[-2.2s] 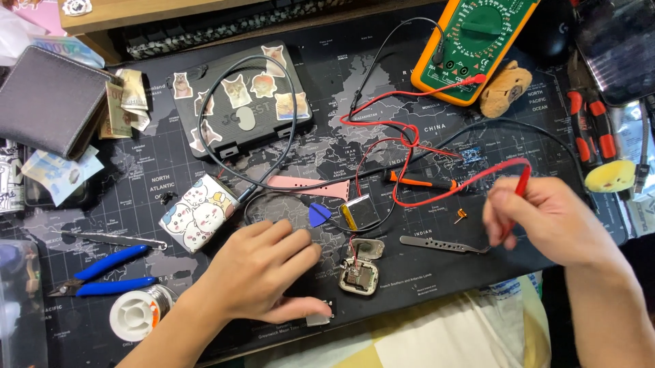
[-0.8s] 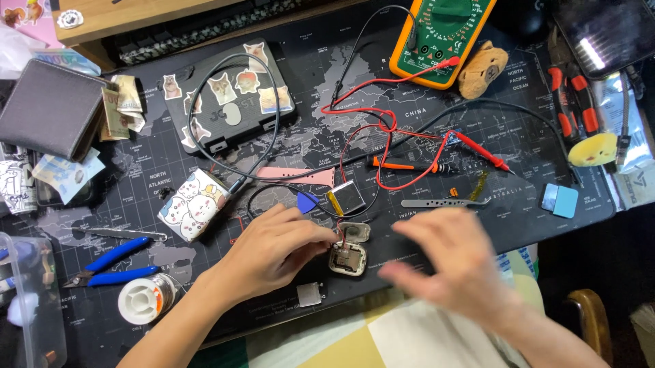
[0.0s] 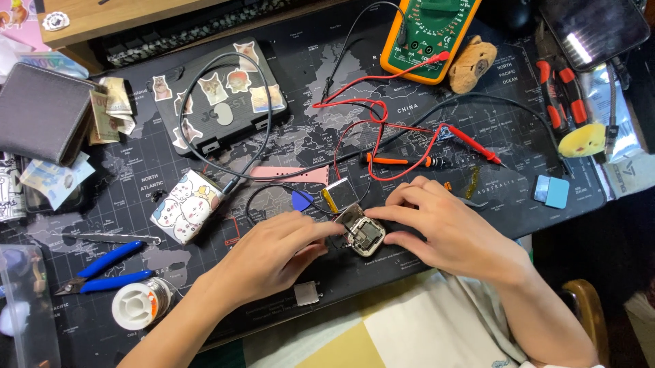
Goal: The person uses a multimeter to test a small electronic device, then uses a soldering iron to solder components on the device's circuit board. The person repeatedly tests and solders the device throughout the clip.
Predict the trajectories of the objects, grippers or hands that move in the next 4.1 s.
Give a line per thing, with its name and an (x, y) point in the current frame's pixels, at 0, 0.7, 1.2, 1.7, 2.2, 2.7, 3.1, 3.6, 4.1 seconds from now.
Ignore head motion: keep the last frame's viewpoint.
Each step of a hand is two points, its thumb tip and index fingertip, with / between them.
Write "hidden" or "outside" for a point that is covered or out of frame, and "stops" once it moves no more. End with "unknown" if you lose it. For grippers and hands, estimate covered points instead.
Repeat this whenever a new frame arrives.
black soldering iron: hidden hidden hidden hidden outside (649, 201) (536, 290) (525, 282) (526, 285)
opened smartwatch body: (365, 236) (386, 226) (409, 217) (409, 217) (420, 220) stops
small silver battery: (341, 195) (345, 194) (365, 187) hidden hidden hidden hidden hidden hidden
left hand: (319, 247)/(338, 232) (341, 237)/(351, 232) (375, 224)/(375, 229) (386, 236)/(382, 230) (393, 236)/(383, 234) (399, 236)/(387, 236) stops
right hand: (385, 240)/(366, 211) (389, 249)/(384, 207) (416, 240)/(404, 201) (441, 242)/(440, 194) outside outside (541, 294)/(542, 282) (519, 286)/(520, 275) (522, 288)/(522, 277)

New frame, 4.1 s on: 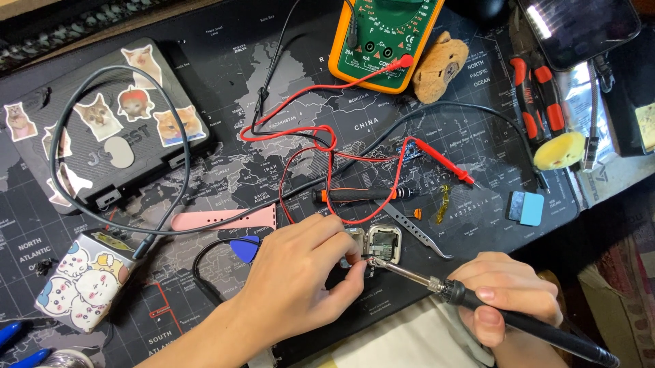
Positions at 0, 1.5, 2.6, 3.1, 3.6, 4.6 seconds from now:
red multimeter probe: (443, 160) (443, 160) (443, 160) (443, 160) (443, 160) (424, 152)
black soldering iron: (496, 309) (479, 335) (480, 340) outside outside outside
opened smartwatch body: (383, 244) (380, 244) (380, 241) (381, 241) (380, 235) (370, 232)
left hand: (360, 260)/(348, 262) (353, 257)/(344, 262) (352, 257)/(338, 259) (351, 256)/(345, 255) (344, 247)/(342, 247) (329, 243)/(327, 246)
right hand: (492, 310)/(491, 293) (477, 324)/(479, 310) (483, 333)/(487, 323) outside outside (428, 151)/(423, 131)

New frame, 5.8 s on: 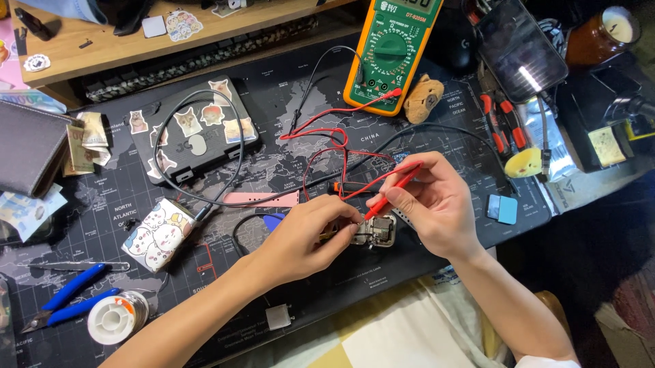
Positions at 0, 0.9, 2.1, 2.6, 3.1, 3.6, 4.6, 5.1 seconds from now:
red multimeter probe: (393, 191) (400, 202) (395, 216) (393, 216) (386, 211) (392, 232) (370, 238) (360, 238)
left hand: (353, 226)/(360, 221) (356, 224)/(358, 219) (356, 222)/(357, 220) (354, 223)/(357, 219) (342, 219)/(341, 222) (345, 233)/(344, 235) (322, 240)/(331, 226) (316, 233)/(337, 237)
right hand: (388, 191)/(395, 169) (402, 199)/(420, 197) (408, 208)/(430, 211) (405, 209)/(427, 210) (428, 207)/(443, 161) (438, 127)/(426, 127) (272, 212)/(247, 228) (222, 264)/(215, 274)

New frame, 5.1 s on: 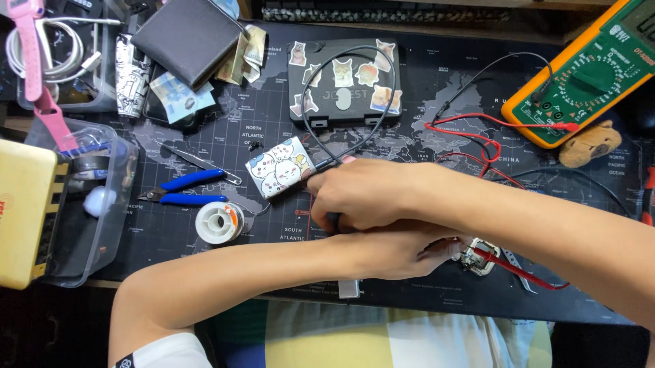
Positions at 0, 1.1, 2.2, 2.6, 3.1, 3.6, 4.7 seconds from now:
red multimeter probe: (507, 266) (527, 276) (534, 286) stops
black multimeter probe: (334, 220) (639, 141) (523, 251) (514, 255) stops
left hand: (459, 239)/(472, 251) (470, 250)/(475, 251) (478, 249)/(488, 253) (478, 251)/(487, 256) stops
right hand: (343, 223)/(333, 229) (572, 151)/(608, 170) (509, 275)/(508, 250) (499, 266)/(509, 245) (494, 267)/(506, 246) stops

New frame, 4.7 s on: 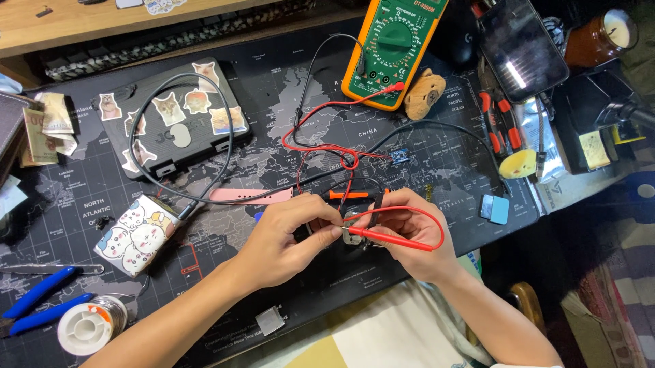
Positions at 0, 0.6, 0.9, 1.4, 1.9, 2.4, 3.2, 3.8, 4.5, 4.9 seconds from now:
black multimeter probe: (374, 213) (372, 214) (370, 214) (368, 215) (367, 214) (367, 214) (365, 216) (365, 215) (364, 215) (366, 202)
right hand: (365, 232)/(369, 209) (368, 228)/(373, 208) (365, 230)/(369, 203) (358, 236)/(360, 203) (358, 237)/(361, 201) (357, 237)/(360, 203) (357, 238)/(360, 204) (356, 240)/(361, 205) (355, 242)/(360, 205) (364, 229)/(364, 186)

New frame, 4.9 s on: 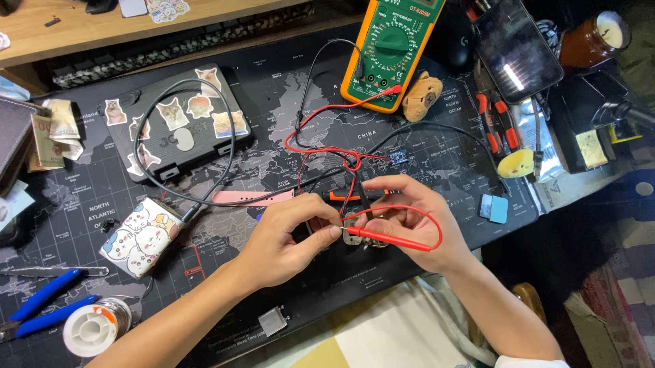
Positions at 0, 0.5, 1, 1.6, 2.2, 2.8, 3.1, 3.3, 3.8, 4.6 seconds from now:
red multimeter probe: (389, 238) (385, 241) (384, 171) (264, 140) (268, 179) stops
black multimeter probe: (364, 200) (372, 200) hidden hidden (305, 122) stops
black soldering iron: (640, 118) (640, 118) (640, 118) (640, 118) (640, 118) (640, 118) outside (633, 141) (481, 212) (471, 201)
opened smartwatch body: (374, 234) (374, 234) (374, 234) (370, 236) (376, 235) (383, 233) (390, 230) (389, 232) (387, 220) (387, 216)
small silver battery: hidden hidden hidden (320, 245) (325, 219) (334, 218) (339, 215) (337, 216) (332, 206) (332, 201)
left hand: (340, 226)/(344, 225) (338, 224)/(341, 225) (338, 234)/(338, 234) (338, 247)/(335, 242) (337, 244)/(352, 248) (359, 250)/(363, 244) (365, 245)/(366, 243) (368, 242)/(365, 244) (368, 229)/(365, 232) (367, 226)/(365, 228)
right hand: (363, 226)/(362, 184) (375, 246)/(365, 222) (367, 167)/(372, 175) (267, 157)/(269, 141) (447, 163)/(456, 138) (633, 150)/(640, 136) outside outside/(638, 199) (511, 253)/(502, 248) (504, 246)/(499, 242)

